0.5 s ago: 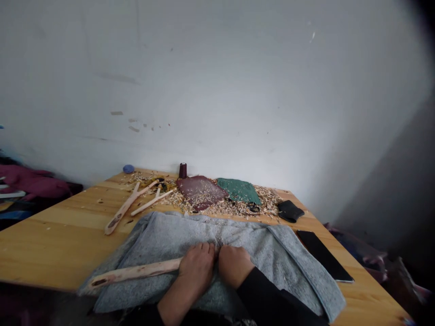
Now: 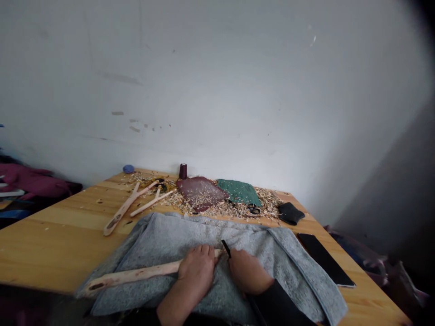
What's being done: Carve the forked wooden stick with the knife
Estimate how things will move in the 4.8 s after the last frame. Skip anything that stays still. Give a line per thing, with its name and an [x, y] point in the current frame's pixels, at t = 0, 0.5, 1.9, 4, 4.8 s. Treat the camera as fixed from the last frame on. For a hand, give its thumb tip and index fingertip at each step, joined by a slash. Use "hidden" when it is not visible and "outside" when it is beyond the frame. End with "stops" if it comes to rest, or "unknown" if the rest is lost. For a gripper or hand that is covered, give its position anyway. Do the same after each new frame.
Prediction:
large forked wooden stick: [166, 268] [172, 255] [171, 259] [172, 253] [172, 254]
dark utility knife: [229, 254] [227, 256] [220, 245] hidden [229, 257]
right hand: [234, 258]/[231, 260] [235, 264]/[230, 266] [224, 253]/[222, 258] unknown

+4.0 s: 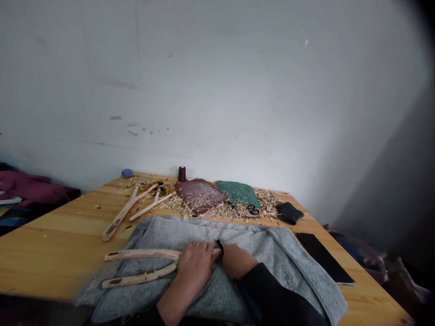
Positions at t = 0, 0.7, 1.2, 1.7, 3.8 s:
dark utility knife: hidden [230, 260] [228, 256] [227, 252] [228, 251]

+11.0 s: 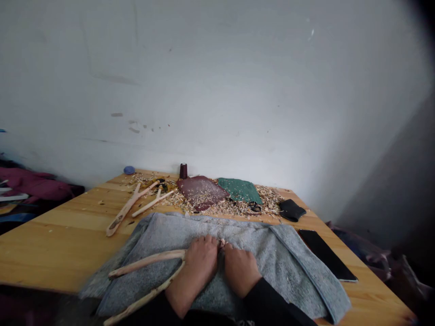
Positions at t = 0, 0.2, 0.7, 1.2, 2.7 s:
dark utility knife: [224, 250] [221, 248] [220, 241] [221, 244] [237, 250]
right hand: [231, 254]/[225, 252] [230, 255]/[224, 257] [228, 251]/[223, 252] [232, 256]/[228, 257] [238, 254]/[237, 260]

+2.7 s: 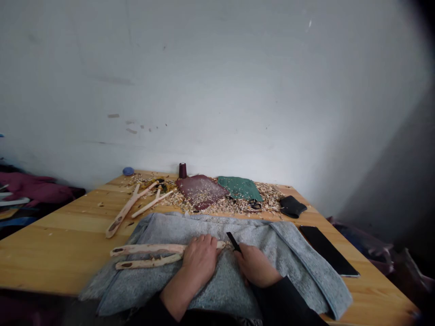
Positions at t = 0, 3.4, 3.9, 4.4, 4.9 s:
dark utility knife: [237, 248] [235, 256] [232, 251] [227, 246] [233, 254]
right hand: [238, 252]/[237, 258] [237, 259]/[236, 263] [236, 258]/[236, 262] [230, 254]/[227, 257] [235, 258]/[234, 263]

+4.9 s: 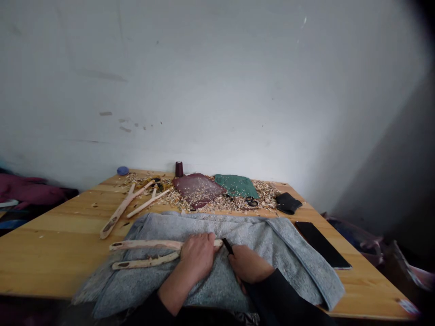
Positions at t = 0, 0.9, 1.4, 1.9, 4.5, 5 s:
dark utility knife: [230, 252] [228, 247] [225, 245] [231, 245] [240, 272] [263, 268]
right hand: [232, 255]/[231, 261] [231, 256]/[229, 257] [227, 251]/[225, 255] [230, 245]/[230, 252] [234, 259]/[230, 262] unknown

